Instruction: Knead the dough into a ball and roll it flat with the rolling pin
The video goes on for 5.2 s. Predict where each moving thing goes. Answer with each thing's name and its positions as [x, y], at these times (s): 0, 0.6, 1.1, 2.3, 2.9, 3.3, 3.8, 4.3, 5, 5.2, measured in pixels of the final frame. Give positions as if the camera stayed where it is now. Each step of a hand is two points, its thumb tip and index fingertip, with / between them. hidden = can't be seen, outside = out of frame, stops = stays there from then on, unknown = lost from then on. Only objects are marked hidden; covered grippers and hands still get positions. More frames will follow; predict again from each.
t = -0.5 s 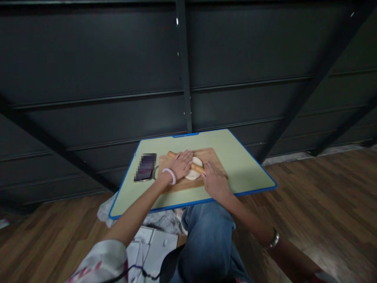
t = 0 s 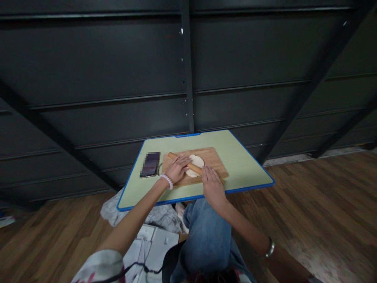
wooden rolling pin: [192, 167] [190, 169] [189, 171] [188, 171] [183, 167] [179, 165] [181, 164] [184, 167] [187, 170] [188, 170]
left hand: [188, 167]/[192, 160] [187, 168]/[189, 168] [185, 171]/[184, 170] [189, 175]/[181, 166] [179, 165]/[172, 160] [176, 162]/[173, 154] [179, 163]/[174, 156] [186, 167]/[182, 159] [190, 171]/[184, 161] [190, 171]/[185, 162]
right hand: [206, 179]/[203, 168] [208, 179]/[202, 173] [206, 180]/[203, 175] [195, 161]/[190, 155] [184, 154]/[181, 150] [177, 151]/[177, 147] [179, 151]/[178, 147] [188, 151]/[186, 147] [201, 158]/[199, 151] [206, 163]/[204, 156]

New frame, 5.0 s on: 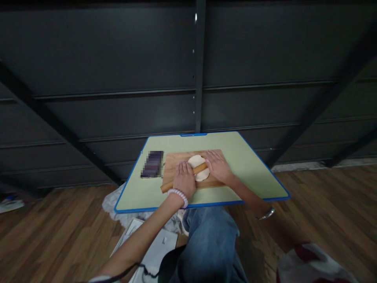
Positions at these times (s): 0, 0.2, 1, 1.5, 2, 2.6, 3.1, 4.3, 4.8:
wooden rolling pin: [191, 174] [192, 174] [196, 180] [195, 169] [197, 168] [202, 164] [207, 162] [197, 167] [194, 169]
left hand: [195, 175]/[188, 164] [194, 176]/[189, 165] [193, 183]/[195, 177] [191, 165]/[196, 163] [196, 165]/[199, 156] [203, 156]/[206, 152] [206, 149]/[211, 145] [192, 160]/[192, 153] [190, 164]/[192, 158]
right hand: [207, 161]/[205, 154] [212, 167]/[210, 159] [218, 184]/[221, 181] [215, 186]/[206, 173] [204, 179]/[211, 166] [209, 170]/[212, 159] [213, 161]/[213, 154] [204, 176]/[209, 164] [212, 177]/[206, 170]

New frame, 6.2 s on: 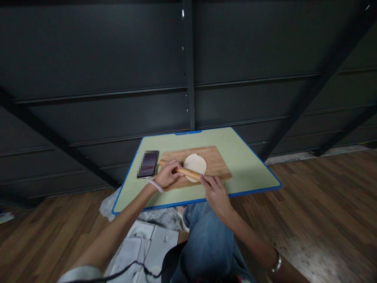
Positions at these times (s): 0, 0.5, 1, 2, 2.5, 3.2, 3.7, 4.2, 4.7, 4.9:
wooden rolling pin: [186, 171] [195, 156] [211, 150] [209, 149] [192, 165] [192, 169] [190, 162] [190, 158] [191, 161] [191, 162]
left hand: [185, 174]/[181, 171] [191, 176]/[192, 170] [197, 179]/[198, 169] [182, 159]/[182, 158] [184, 163]/[185, 159] [191, 174]/[180, 161] [185, 159]/[178, 153] [181, 151]/[178, 146] [183, 157]/[180, 151] [184, 159]/[181, 153]
right hand: [207, 185]/[200, 176] [216, 171]/[213, 164] [227, 168]/[224, 164] [226, 163]/[223, 159] [211, 166]/[206, 162] [209, 168]/[205, 158] [202, 153]/[200, 149] [198, 145]/[197, 143] [205, 152]/[203, 147] [207, 154]/[205, 148]

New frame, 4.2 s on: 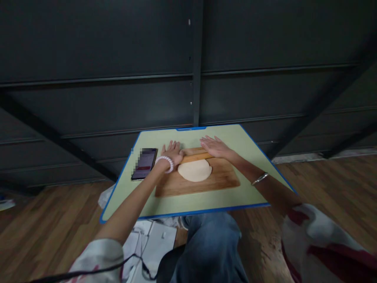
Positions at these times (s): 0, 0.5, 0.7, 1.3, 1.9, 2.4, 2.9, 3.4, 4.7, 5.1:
wooden rolling pin: [192, 158] [193, 162] [193, 164] [195, 171] [194, 175] [193, 176] [191, 172] [189, 166] [193, 174] [197, 178]
left hand: [183, 150]/[179, 144] [185, 158]/[182, 150] [185, 160]/[182, 152] [187, 175]/[184, 161] [181, 179]/[183, 167] [187, 179]/[182, 167] [187, 172]/[184, 160] [189, 169]/[181, 155] [196, 185]/[192, 168] [195, 190]/[195, 173]
right hand: [202, 144]/[200, 141] [210, 153]/[208, 146] [212, 155]/[210, 148] [221, 179]/[217, 165] [222, 190]/[214, 176] [211, 174]/[208, 162] [200, 161]/[198, 151] [191, 151]/[188, 145] [212, 164]/[207, 156] [217, 179]/[217, 172]

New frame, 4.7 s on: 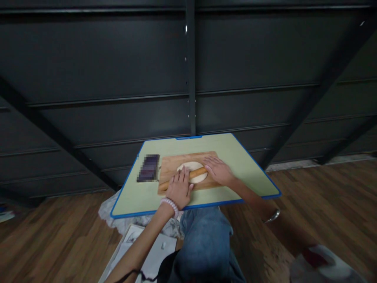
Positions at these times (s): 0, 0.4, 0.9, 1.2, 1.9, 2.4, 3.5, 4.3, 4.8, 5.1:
wooden rolling pin: [190, 175] [193, 178] [194, 176] [198, 174] [204, 167] [205, 165] [198, 177] [192, 175] [191, 176] [187, 175]
left hand: [192, 184]/[189, 170] [192, 188]/[191, 174] [196, 172]/[197, 163] [198, 169]/[201, 159] [206, 160]/[211, 152] [206, 159]/[209, 149] [191, 183]/[201, 170] [184, 184]/[188, 173] [194, 193]/[188, 177] [187, 188]/[180, 175]
right hand: [206, 167]/[203, 160] [210, 178]/[211, 173] [211, 188]/[208, 177] [209, 186]/[212, 172] [219, 167]/[217, 162] [221, 163]/[220, 157] [219, 183]/[214, 175] [210, 169]/[205, 165] [188, 171]/[182, 165] [180, 168]/[175, 164]

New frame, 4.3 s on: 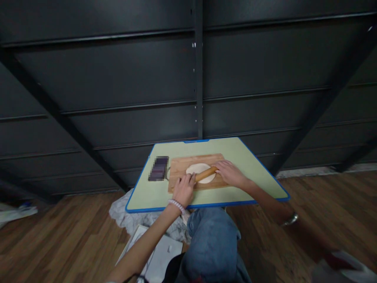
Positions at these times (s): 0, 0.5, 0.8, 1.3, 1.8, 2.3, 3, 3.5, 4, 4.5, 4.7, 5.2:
wooden rolling pin: [199, 176] [198, 177] [194, 175] [190, 173] [190, 173] [197, 178] [201, 172] [200, 167] [199, 163] [200, 168] [200, 171] [202, 174]
left hand: [192, 184]/[195, 174] [201, 193]/[195, 178] [194, 188]/[188, 176] [187, 179]/[182, 171] [187, 182]/[182, 171] [199, 192]/[193, 177] [196, 169]/[189, 162] [195, 158]/[192, 154] [193, 152]/[191, 150] [195, 162]/[194, 156] [195, 164]/[195, 158] [197, 168]/[196, 160]
right hand: [216, 171]/[212, 167] [195, 172]/[190, 166] [188, 169]/[183, 165] [177, 162]/[176, 159] [179, 161]/[178, 158] [197, 171]/[193, 165] [203, 173]/[201, 164] [200, 161]/[198, 156] [199, 154]/[200, 151] [203, 166]/[203, 157] [203, 177]/[206, 163] [214, 191]/[209, 178]

